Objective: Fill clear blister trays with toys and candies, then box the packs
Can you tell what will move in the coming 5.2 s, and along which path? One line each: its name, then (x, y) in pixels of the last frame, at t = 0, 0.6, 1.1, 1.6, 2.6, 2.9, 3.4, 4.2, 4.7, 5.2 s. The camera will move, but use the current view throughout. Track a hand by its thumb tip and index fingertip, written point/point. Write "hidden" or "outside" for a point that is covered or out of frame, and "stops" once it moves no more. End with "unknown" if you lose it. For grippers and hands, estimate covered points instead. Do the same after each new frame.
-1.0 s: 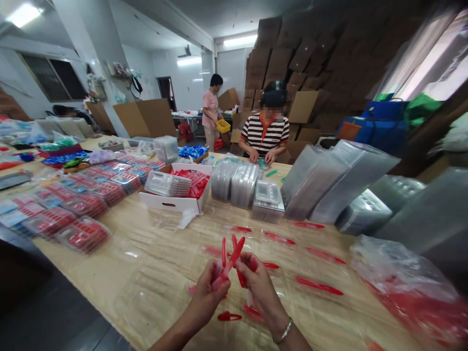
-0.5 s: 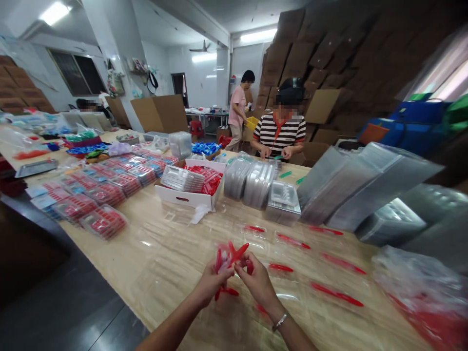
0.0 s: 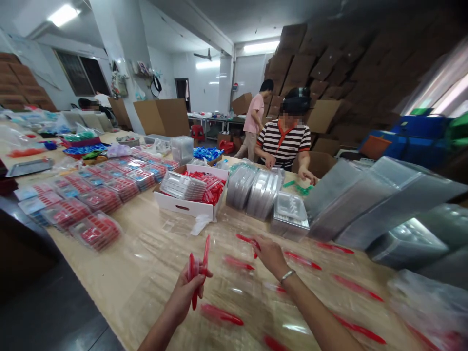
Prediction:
bunch of red pens: (197, 271) (199, 249) (230, 255) (223, 232) (181, 216) (169, 211) (186, 227) (235, 274) (238, 280) (243, 321)
red pen: (249, 241) (235, 211) (239, 213) stops
left hand: (206, 273)/(204, 265) (206, 258)/(204, 256) (235, 266)/(231, 264) (230, 221)/(229, 225) unknown
right hand: (255, 243)/(252, 242) (241, 214)/(238, 216) (242, 246)/(242, 243) (267, 242)/(267, 246) (245, 273)/(244, 279) (258, 288)/(258, 295) (262, 292)/(262, 299) (244, 290)/(242, 297) (242, 294)/(240, 281) (243, 321)/(234, 317)

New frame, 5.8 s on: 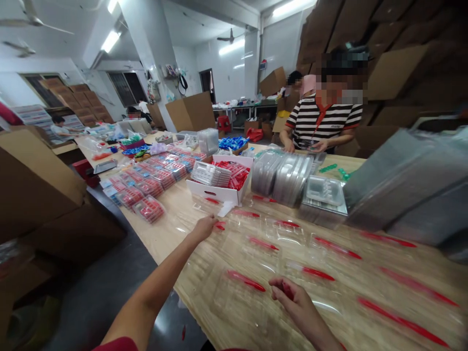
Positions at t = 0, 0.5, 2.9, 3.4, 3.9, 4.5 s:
bunch of red pens: (255, 269) (251, 259) hidden hidden hidden hidden
bunch of red pens: hidden hidden hidden (238, 170) (274, 266) outside
left hand: (216, 227)/(221, 227) (257, 250)/(264, 246) unknown
right hand: (271, 286)/(268, 287) (253, 272)/(250, 269) unknown

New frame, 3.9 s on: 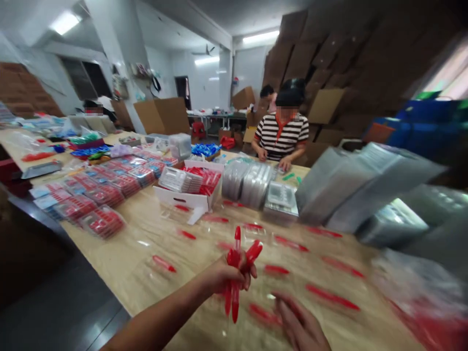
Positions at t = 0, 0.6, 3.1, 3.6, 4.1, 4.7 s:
bunch of red pens: (238, 270) outside hidden hidden outside outside
left hand: (241, 280)/(236, 268) outside (150, 231)/(157, 223) (168, 265)/(167, 251) (193, 276)/(195, 263) (270, 338)/(273, 327)

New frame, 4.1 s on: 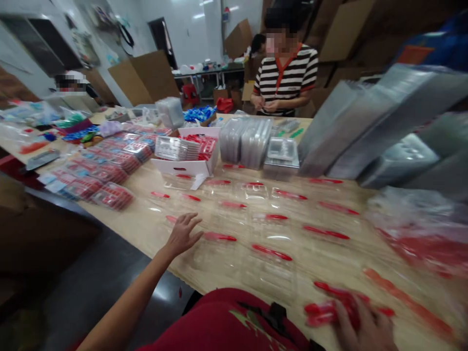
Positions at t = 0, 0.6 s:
left hand: (201, 230)/(201, 221) (267, 263)/(270, 256)
right hand: (341, 312)/(340, 297) (376, 329)/(358, 292)

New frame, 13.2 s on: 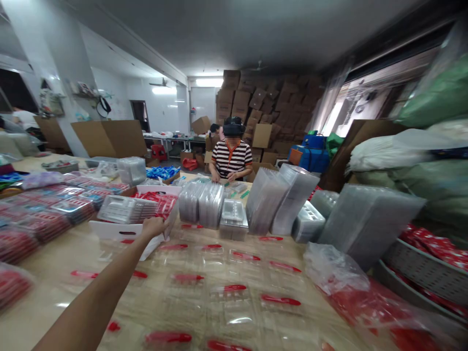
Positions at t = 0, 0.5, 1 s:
left hand: (168, 221)/(163, 225) (171, 225)/(165, 225) (185, 235)/(181, 219)

